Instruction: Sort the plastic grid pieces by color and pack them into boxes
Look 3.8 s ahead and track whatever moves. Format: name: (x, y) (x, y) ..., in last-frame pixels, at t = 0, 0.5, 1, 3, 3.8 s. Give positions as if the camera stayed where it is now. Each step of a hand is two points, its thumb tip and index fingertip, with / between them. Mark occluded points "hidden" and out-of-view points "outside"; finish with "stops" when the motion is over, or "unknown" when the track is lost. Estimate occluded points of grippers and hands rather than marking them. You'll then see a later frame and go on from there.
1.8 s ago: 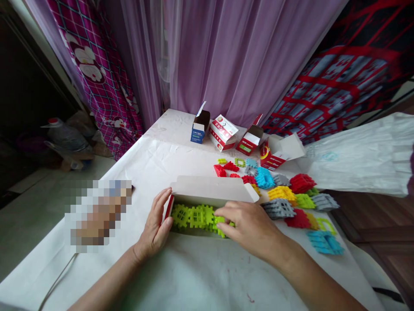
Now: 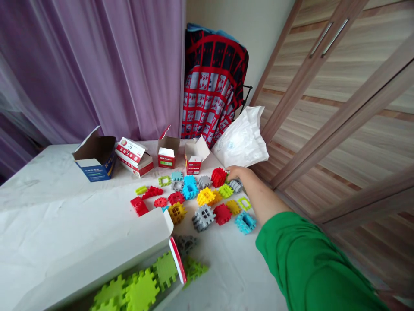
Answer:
stack of lime green window grid pieces: hidden hidden (231, 164) outside outside
lime green open frame piece: (245, 204) (245, 204) (245, 204) (248, 199) (144, 288)
right hand: (228, 183)/(223, 174) (221, 183)/(223, 177) (228, 172)/(223, 163) (247, 206)/(247, 199) (138, 309)/(133, 292)

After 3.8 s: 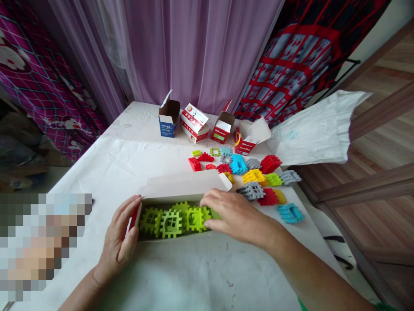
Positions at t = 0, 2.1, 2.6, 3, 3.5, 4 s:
lime green open frame piece: (208, 213) (190, 220) stops
stack of lime green square grid pieces: (273, 180) (273, 180) (270, 179) (282, 175) (211, 211) (213, 218)
right hand: (206, 222)/(202, 212) (278, 187)/(268, 174) (278, 186)/(268, 173) (282, 183)/(277, 168) (217, 220)/(208, 202) (227, 211)/(226, 213)

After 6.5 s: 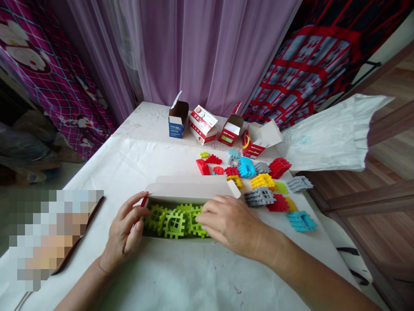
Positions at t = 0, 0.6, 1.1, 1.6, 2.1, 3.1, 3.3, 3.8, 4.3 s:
flat solid lime green square piece: (281, 187) (281, 187) (280, 184) (284, 179) (210, 219) (200, 222) stops
lime green triangular grid pieces: (248, 228) (248, 228) (248, 228) (248, 228) (248, 228) (248, 228) (245, 230) (246, 231) (255, 221)
right hand: (204, 222)/(204, 224) (295, 176)/(287, 173) (286, 192)/(278, 180) (282, 187)/(278, 173) (211, 232)/(210, 216) (251, 240)/(246, 230) (248, 237)/(243, 229) (247, 237)/(243, 229) (261, 231)/(256, 221)

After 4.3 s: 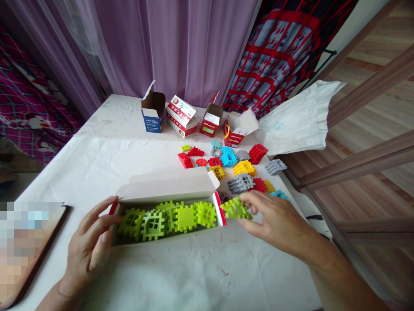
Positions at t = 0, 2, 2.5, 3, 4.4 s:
lime green triangular grid pieces: (235, 208) (186, 219) stops
small lime green piece: (186, 149) (186, 149) (186, 149) (184, 147) (123, 215)
right hand: (242, 217)/(237, 208) (281, 183)/(278, 179) (257, 164)/(252, 162) (186, 151)/(182, 144) (138, 200)/(139, 200)

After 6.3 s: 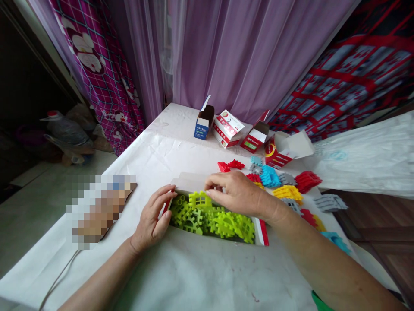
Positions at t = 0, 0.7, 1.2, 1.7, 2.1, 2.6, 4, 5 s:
lime green arched window grid piece: (200, 201) (202, 213) (195, 216) (202, 214) (196, 212) (192, 217) (189, 213) hidden
left hand: (168, 210)/(175, 195) (169, 211)/(176, 203) (169, 211)/(176, 209) (169, 211)/(176, 209) (169, 211)/(175, 209) (169, 211)/(176, 209) (169, 212)/(173, 204) (167, 207)/(168, 189)
right hand: (208, 192)/(204, 196) (212, 207)/(208, 209) (204, 211)/(201, 212) (214, 209)/(211, 213) (205, 207)/(201, 209) (205, 217)/(201, 220) (197, 209)/(196, 211) (276, 213)/(269, 211)

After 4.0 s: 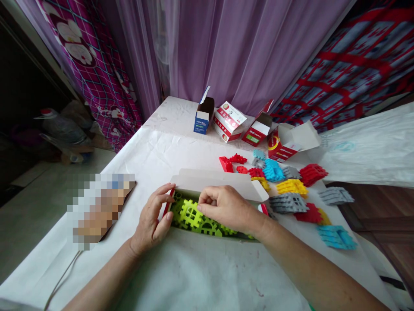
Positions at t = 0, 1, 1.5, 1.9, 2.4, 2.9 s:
left hand: (170, 211)/(174, 202) (168, 206)/(168, 188) unknown
right hand: (199, 207)/(198, 210) (281, 209)/(273, 207) (273, 218)/(262, 217) (266, 218)/(255, 214) (278, 224)/(263, 212) (228, 217)/(229, 212)

